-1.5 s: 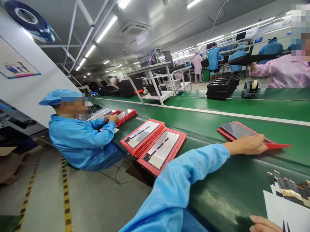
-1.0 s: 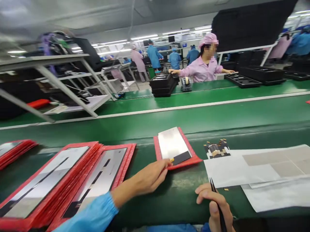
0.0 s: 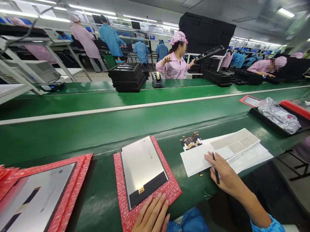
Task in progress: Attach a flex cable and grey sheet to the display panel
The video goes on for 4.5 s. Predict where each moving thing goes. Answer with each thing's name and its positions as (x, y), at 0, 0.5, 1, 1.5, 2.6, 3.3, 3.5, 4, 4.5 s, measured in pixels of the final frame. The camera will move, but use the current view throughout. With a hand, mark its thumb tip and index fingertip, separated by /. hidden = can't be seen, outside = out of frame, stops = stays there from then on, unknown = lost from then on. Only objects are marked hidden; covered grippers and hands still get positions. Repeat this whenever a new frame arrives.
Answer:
black tweezers: (216, 169) (238, 163) (232, 167) hidden (200, 151) (177, 159) (158, 161) (146, 166) (142, 172)
black flex cable: hidden hidden hidden hidden hidden (170, 158) (152, 162) (141, 164) (138, 169)
white backing sheet with grey patches: (220, 151) (233, 148) (231, 151) stops
left hand: (166, 214)/(170, 205) (167, 217)/(172, 205) (167, 219)/(171, 205) (168, 218)/(171, 203) (165, 222)/(170, 207) (135, 211)/(137, 194) (138, 210)/(137, 190) (137, 213)/(139, 197) (131, 213)/(132, 204)
right hand: (211, 170)/(206, 158) (230, 161)/(224, 152) (226, 161)/(219, 152) (198, 159)/(199, 153) (194, 152)/(199, 158) (163, 168)/(165, 170) (146, 172)/(153, 176) (135, 177)/(143, 181) (133, 183)/(136, 189)

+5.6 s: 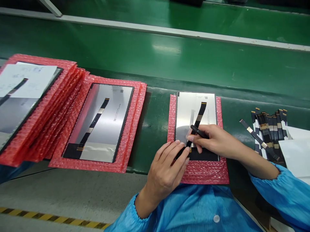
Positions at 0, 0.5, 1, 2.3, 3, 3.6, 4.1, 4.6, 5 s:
black tweezers: (199, 131) (198, 131) (198, 130) (260, 165) outside outside outside outside outside
black flex cable: (197, 125) (195, 124) (194, 125) (242, 125) stops
white backing sheet with grey patches: (296, 156) (296, 156) (296, 156) (296, 156) (285, 143) (270, 139) (272, 144) (271, 139) (271, 141)
left hand: (186, 160)/(190, 150) (187, 160)/(192, 150) (188, 166)/(190, 155) (184, 167)/(194, 154) (309, 191)/outside (305, 173)/outside (300, 163)/outside outside (309, 175)/outside
right hand: (191, 138)/(189, 143) (194, 142)/(193, 141) (192, 141)/(196, 142) (254, 172)/(250, 184) outside outside outside outside outside

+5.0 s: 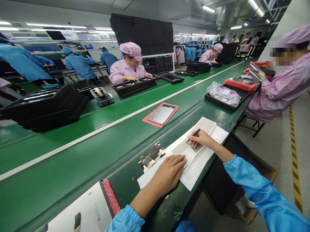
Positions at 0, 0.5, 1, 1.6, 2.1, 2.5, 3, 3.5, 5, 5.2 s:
black tweezers: (193, 135) (193, 136) (195, 141) (211, 205) (170, 225) outside (134, 215) (135, 222) stops
grey adhesive sheet: (190, 153) (190, 153) (190, 149) (174, 213) outside outside outside outside outside outside
white backing sheet with grey patches: (181, 152) (181, 152) (182, 158) (185, 161) (192, 158) stops
left hand: (183, 170)/(192, 160) (184, 170)/(192, 162) (189, 139)/(189, 135) (177, 135)/(183, 138) outside/(120, 229) outside outside stops
right hand: (187, 138)/(191, 141) (189, 139)/(191, 144) (189, 144)/(192, 147) (198, 205)/(198, 209) outside outside outside outside outside outside

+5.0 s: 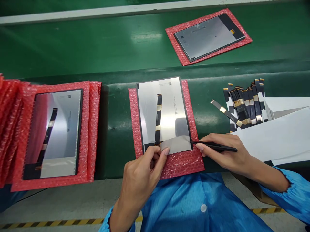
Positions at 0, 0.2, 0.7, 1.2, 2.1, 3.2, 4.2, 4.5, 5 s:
black tweezers: (214, 146) (214, 146) (214, 146) (215, 146) (214, 146) (219, 151) (210, 164) (209, 164) (204, 161)
left hand: (168, 154)/(162, 156) (168, 154)/(162, 156) (168, 153)/(162, 155) (168, 153)/(162, 155) (168, 152)/(162, 155) (168, 153)/(167, 153) (180, 159)/(188, 146) (170, 163)/(174, 149) (172, 169)/(175, 153)
right hand: (199, 148)/(197, 148) (200, 147)/(196, 148) (199, 147)/(196, 148) (199, 148)/(195, 147) (200, 147)/(194, 147) (202, 146)/(194, 126) (201, 156)/(191, 145) (204, 153)/(192, 146) (205, 162)/(190, 161)

